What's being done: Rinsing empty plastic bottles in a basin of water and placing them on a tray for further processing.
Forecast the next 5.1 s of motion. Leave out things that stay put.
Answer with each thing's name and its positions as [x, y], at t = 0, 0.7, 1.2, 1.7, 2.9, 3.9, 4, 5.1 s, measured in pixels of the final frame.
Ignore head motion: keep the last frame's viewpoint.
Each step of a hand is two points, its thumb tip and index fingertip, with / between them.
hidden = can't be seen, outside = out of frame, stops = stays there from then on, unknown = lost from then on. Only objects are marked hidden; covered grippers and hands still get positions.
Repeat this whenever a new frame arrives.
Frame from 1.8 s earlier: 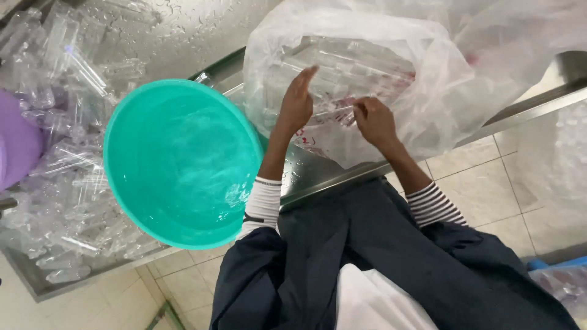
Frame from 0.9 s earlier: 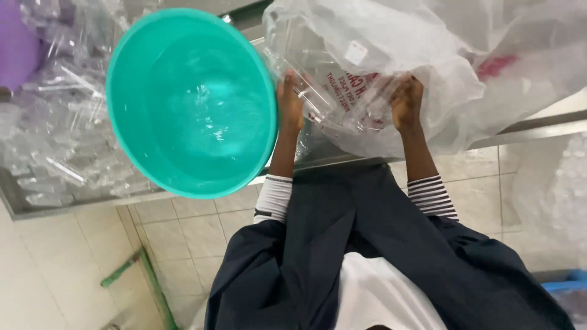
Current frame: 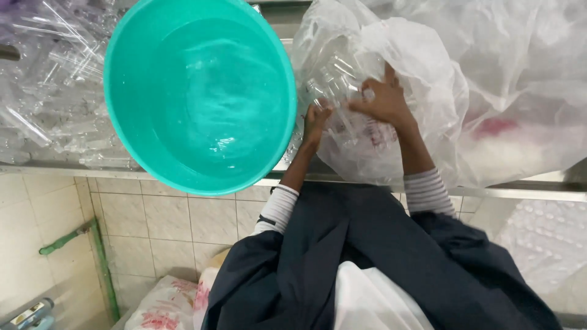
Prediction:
bunch of clear plastic bottles: [339, 92] [309, 122] [207, 113] [218, 80] [183, 100] [223, 94] [225, 96] [190, 96]
left hand: [333, 105]/[326, 105] [290, 142]/[281, 103] [191, 116]/[181, 97] [216, 76]/[194, 61] [182, 78]/[166, 40] [217, 86]/[198, 76] [206, 85]/[210, 81] [196, 105]/[174, 77]
right hand: [344, 105]/[360, 91] [361, 186]/[321, 132] [200, 89]/[209, 80] [206, 78]/[238, 57] [189, 99]/[189, 92] [224, 69]/[246, 64] [226, 68]/[250, 63] [190, 100]/[199, 65]

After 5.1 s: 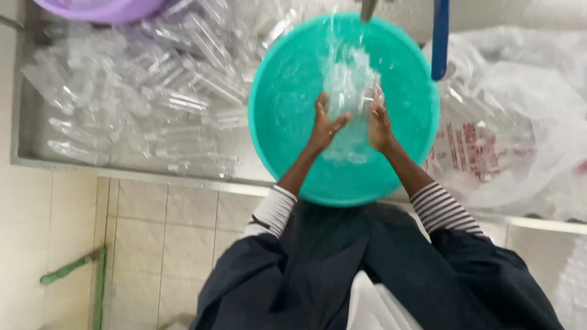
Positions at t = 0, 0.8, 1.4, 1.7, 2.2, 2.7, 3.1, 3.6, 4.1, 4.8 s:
bunch of clear plastic bottles: [350, 96] [366, 127] [351, 106] [267, 28] hidden hidden hidden hidden hidden hidden
bunch of clear plastic bottles: hidden hidden hidden hidden hidden hidden hidden [463, 136] [468, 133] [497, 136]
left hand: [348, 107]/[321, 82] [330, 111]/[358, 113] [309, 99]/[334, 97] [236, 49]/[259, 30] [313, 34]/[296, 21] [476, 153]/[470, 140] [497, 142]/[501, 122] [458, 149]/[447, 129] [461, 122]/[470, 115] [488, 135]/[459, 129]
right hand: [377, 95]/[374, 68] [355, 88]/[378, 95] [338, 67]/[361, 69] [318, 9]/outside [344, 145]/[352, 121] [497, 145]/[508, 146] [510, 142]/[522, 146] [485, 141]/[502, 137] [481, 155]/[482, 135] [533, 134]/[523, 134]

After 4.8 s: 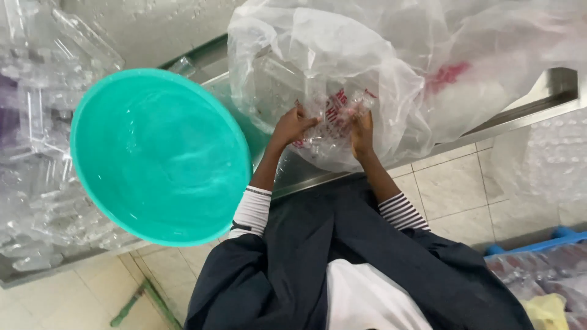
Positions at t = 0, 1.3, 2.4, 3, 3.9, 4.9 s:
bunch of clear plastic bottles: [330, 119] [182, 141] [197, 145] [192, 146] [198, 141] [96, 136]
left hand: [322, 122]/[305, 119] [179, 147]/[146, 107] [219, 160]/[208, 155] [191, 157]/[187, 149] [195, 149]/[180, 143] [148, 175]/[95, 163]
right hand: [350, 112]/[353, 107] [207, 136]/[212, 115] [165, 135]/[151, 103] [188, 158]/[198, 131] [192, 142]/[206, 114] [137, 167]/[125, 110]

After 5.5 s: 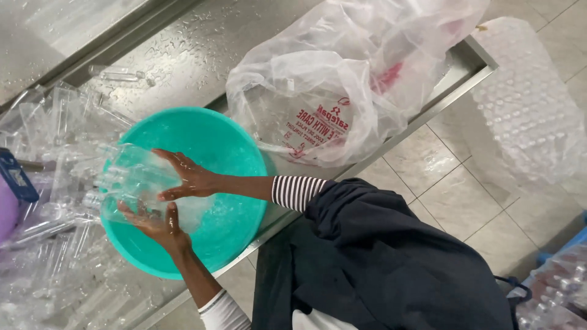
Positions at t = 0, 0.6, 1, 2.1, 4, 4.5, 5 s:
bunch of clear plastic bottles: [147, 183] [182, 177] [150, 190] hidden hidden hidden hidden
large translucent plastic bag with red print: [349, 87] [349, 87] [349, 87] [340, 93] [208, 117] [327, 61] [364, 59]
left hand: [184, 199]/[141, 200] [155, 211]/[188, 174] [118, 223]/[168, 186] [103, 161]/[104, 153] [260, 45]/[270, 42] [228, 51]/[239, 45] [362, 14]/[352, 24]
right hand: [169, 200]/[163, 151] [126, 199]/[165, 149] [87, 208]/[132, 162] [270, 137]/[272, 134] unknown

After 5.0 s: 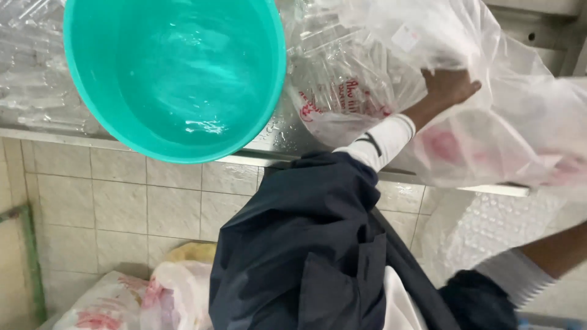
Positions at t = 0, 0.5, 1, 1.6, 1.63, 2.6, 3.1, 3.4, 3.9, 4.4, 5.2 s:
bunch of clear plastic bottles: hidden hidden [307, 75] [320, 93] [323, 97] [142, 54] [158, 78] [169, 86] [155, 19] [158, 35] [182, 70]
large translucent plastic bag with red print: [440, 96] [417, 115] [418, 92] stops
left hand: [482, 82]/[465, 76] [330, 139]/[328, 121] [303, 95]/[286, 92] [318, 95]/[305, 95] [320, 97]/[313, 97] [139, 78]/[122, 54] [138, 96]/[138, 68] [167, 109]/[178, 82] [156, 36]/[133, 37] [108, 21]/[131, 51] [185, 82]/[145, 67]

